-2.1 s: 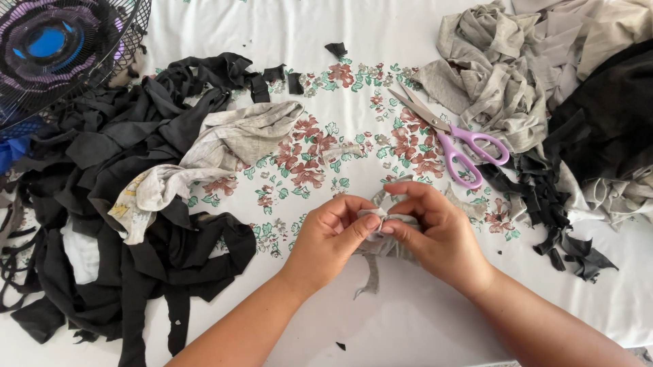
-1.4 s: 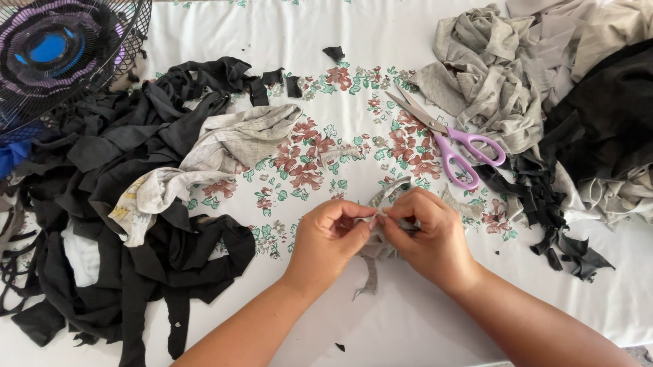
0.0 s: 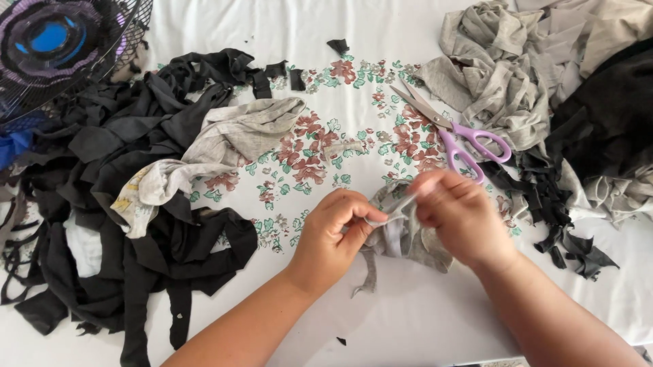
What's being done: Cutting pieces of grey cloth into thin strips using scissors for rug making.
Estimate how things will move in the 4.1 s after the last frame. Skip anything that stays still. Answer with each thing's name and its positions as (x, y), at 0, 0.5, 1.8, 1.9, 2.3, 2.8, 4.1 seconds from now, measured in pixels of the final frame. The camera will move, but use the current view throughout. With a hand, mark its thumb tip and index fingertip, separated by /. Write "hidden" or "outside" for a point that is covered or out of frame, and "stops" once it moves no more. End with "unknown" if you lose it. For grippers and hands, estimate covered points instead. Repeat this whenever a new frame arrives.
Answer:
grey cloth strip: (396, 224) (380, 226) (368, 244) (372, 243) (364, 227) (352, 209) (373, 239)
left hand: (375, 220)/(378, 218) (368, 215)/(368, 213) (360, 213)/(368, 213) (366, 214)/(368, 214) (354, 203)/(356, 203) (329, 179)/(334, 178) (384, 255)/(389, 199)
right hand: (425, 184)/(415, 192) (399, 209)/(376, 181) (385, 228)/(375, 213) (396, 215)/(389, 211) (442, 160)/(449, 138) (483, 137)/(475, 138) (389, 230)/(386, 225)

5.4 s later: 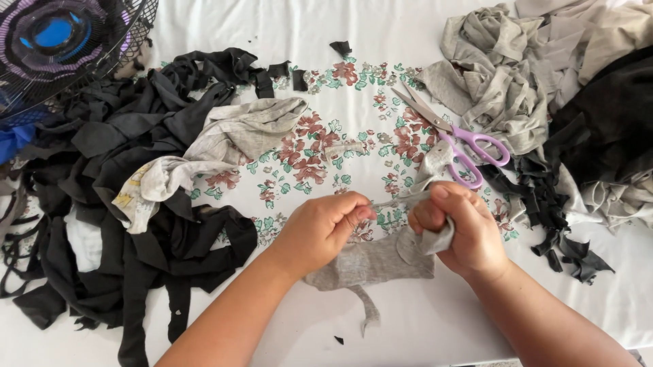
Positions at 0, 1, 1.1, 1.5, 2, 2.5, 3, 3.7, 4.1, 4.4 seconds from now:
grey cloth strip: (380, 240) (371, 217) (340, 178) (210, 135) (254, 128) (257, 303) (255, 303) (258, 298) (260, 300) (262, 302)
black cloth strip: (230, 63) (230, 63) (230, 63) (230, 63) (230, 63) (230, 63) (255, 66) (223, 38) (197, 75) (197, 75)
left hand: (370, 214)/(365, 212) (320, 160)/(337, 151) (262, 130)/(269, 119) (145, 69)/(104, 49) (243, 138)/(232, 119) (247, 128)/(237, 127) (232, 134)/(237, 118) (238, 133)/(242, 116) (236, 128)/(242, 119) (237, 129)/(236, 116)
right hand: (439, 192)/(444, 219) (374, 276)/(366, 258) (394, 240)/(385, 222) (363, 319)/(333, 253) (353, 168)/(353, 143) (282, 97)/(307, 56) (330, 68)/(328, 57) (243, 53)/(244, 32) (296, 122)/(295, 100) (405, 200)/(418, 200)

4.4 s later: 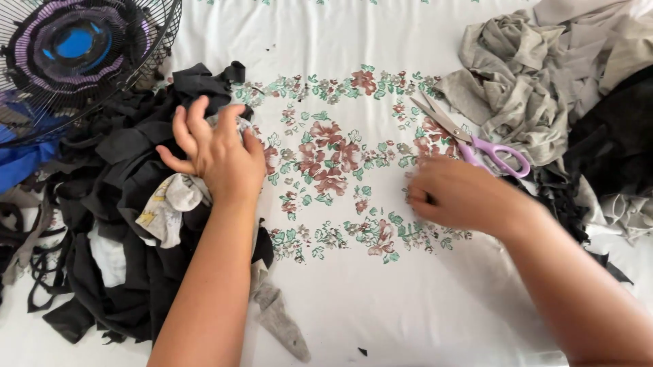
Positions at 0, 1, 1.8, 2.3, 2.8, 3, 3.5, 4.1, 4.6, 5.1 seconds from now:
purple-handled scissors: (471, 144) (471, 144) (471, 144) (471, 144) (471, 144) (471, 144) (471, 144) (471, 144) (431, 147) (492, 138)
grey cloth strip: (273, 309) (239, 168) stops
grey cloth strip: hidden (448, 68) (367, 153) (359, 165) (348, 160) (369, 147) (371, 126) (376, 119) (342, 170) (362, 156)
left hand: (249, 135)/(248, 123) (336, 160)/(337, 156) (338, 183)/(351, 145) (336, 171)/(348, 145) (314, 154)/(318, 124) (317, 157)/(319, 129) (255, 133)/(240, 120) (258, 124)/(240, 117) (281, 133)/(265, 107) (320, 163)/(313, 115)
right hand: (417, 206)/(429, 207) (461, 72)/(455, 63) (457, 111)/(455, 99) (396, 157)/(396, 140) (417, 144)/(414, 126) (465, 109)/(457, 104) (492, 86)/(480, 85) (512, 96)/(528, 61) (419, 149)/(419, 123) (404, 158)/(402, 141)

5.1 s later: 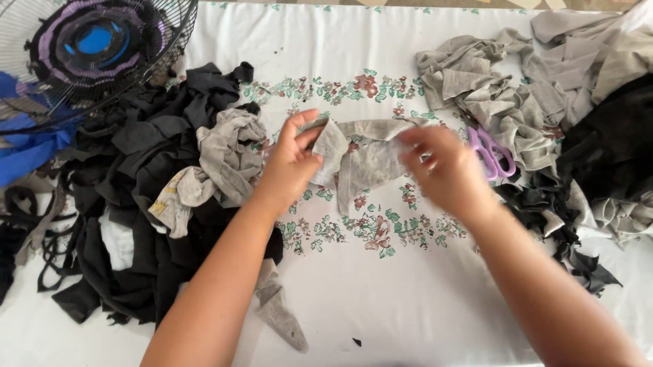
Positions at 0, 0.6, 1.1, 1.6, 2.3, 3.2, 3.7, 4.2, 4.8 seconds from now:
grey cloth strip: (362, 153) (397, 143) (394, 147) (397, 146) (397, 145) (404, 145) (401, 161) (372, 166) (363, 175)
left hand: (322, 158)/(317, 112) (396, 198)/(387, 192) (396, 200)/(389, 188) (394, 196)/(389, 187) (387, 193)/(386, 192) (398, 203)/(402, 188) (404, 210)/(394, 203) (382, 178)/(383, 175) (352, 152)/(356, 148)
right hand: (403, 155)/(401, 139) (409, 182)/(405, 174) (403, 191)/(407, 177) (404, 191)/(404, 167) (404, 191)/(407, 170) (395, 202)/(391, 174) (422, 175)/(412, 166) (406, 191)/(388, 161) (481, 170)/(501, 161)

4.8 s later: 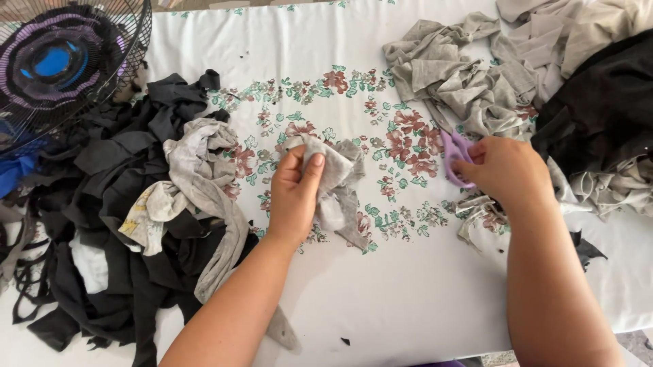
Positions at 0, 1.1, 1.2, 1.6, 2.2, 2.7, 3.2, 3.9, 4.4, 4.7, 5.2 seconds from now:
purple-handled scissors: (454, 149) (344, 202) (345, 198) (350, 197) (377, 195) (388, 191) (399, 200) (403, 200) (407, 213) (402, 214) (417, 137)
grey cloth strip: (335, 181) (308, 164) (309, 164) (308, 163) (320, 176) (320, 178) (325, 186) (327, 187) (329, 191) (328, 189) (348, 191)
left hand: (321, 158)/(325, 154) (284, 139)/(297, 134) (288, 138)/(302, 137) (278, 130)/(297, 137) (298, 142)/(315, 150) (295, 146)/(311, 156) (317, 165)/(336, 174) (325, 178)/(330, 172) (331, 200)/(336, 189) (336, 210)/(343, 198) (350, 185)/(350, 163)
right hand: (456, 165)/(476, 154) (368, 232)/(341, 240) (365, 230)/(344, 237) (361, 228)/(355, 236) (392, 222)/(393, 229) (407, 223)/(408, 223) (417, 229)/(420, 226) (425, 229)/(435, 224) (428, 240)/(445, 230) (425, 242)/(441, 234) (399, 184)/(396, 176)

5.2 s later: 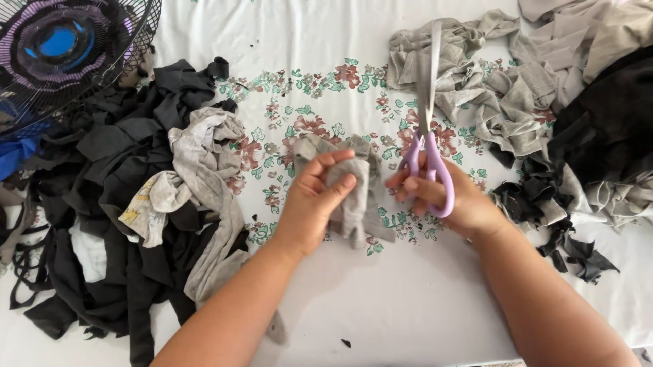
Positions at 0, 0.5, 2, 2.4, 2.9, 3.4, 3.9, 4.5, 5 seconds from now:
purple-handled scissors: (425, 135) (441, 132) (434, 143) (423, 151) (375, 178) (375, 180) (424, 123) (429, 130) (429, 130)
grey cloth strip: (352, 189) (364, 185) (363, 176) (362, 181) (341, 186) (348, 189) (354, 184) (365, 184) (380, 181)
left hand: (354, 182)/(355, 159) (377, 200)/(377, 176) (375, 197)/(360, 169) (366, 191)/(346, 160) (312, 151)/(289, 142) (322, 157)/(296, 147) (328, 164)/(306, 140) (350, 179)/(333, 163) (358, 190)/(360, 182)
right hand: (405, 183)/(402, 174) (398, 179)/(406, 158) (392, 196)/(400, 173) (384, 193)/(396, 173) (378, 217)/(402, 193) (380, 212)/(408, 198) (429, 156)/(455, 134) (411, 173)/(424, 143) (482, 127)/(466, 125)

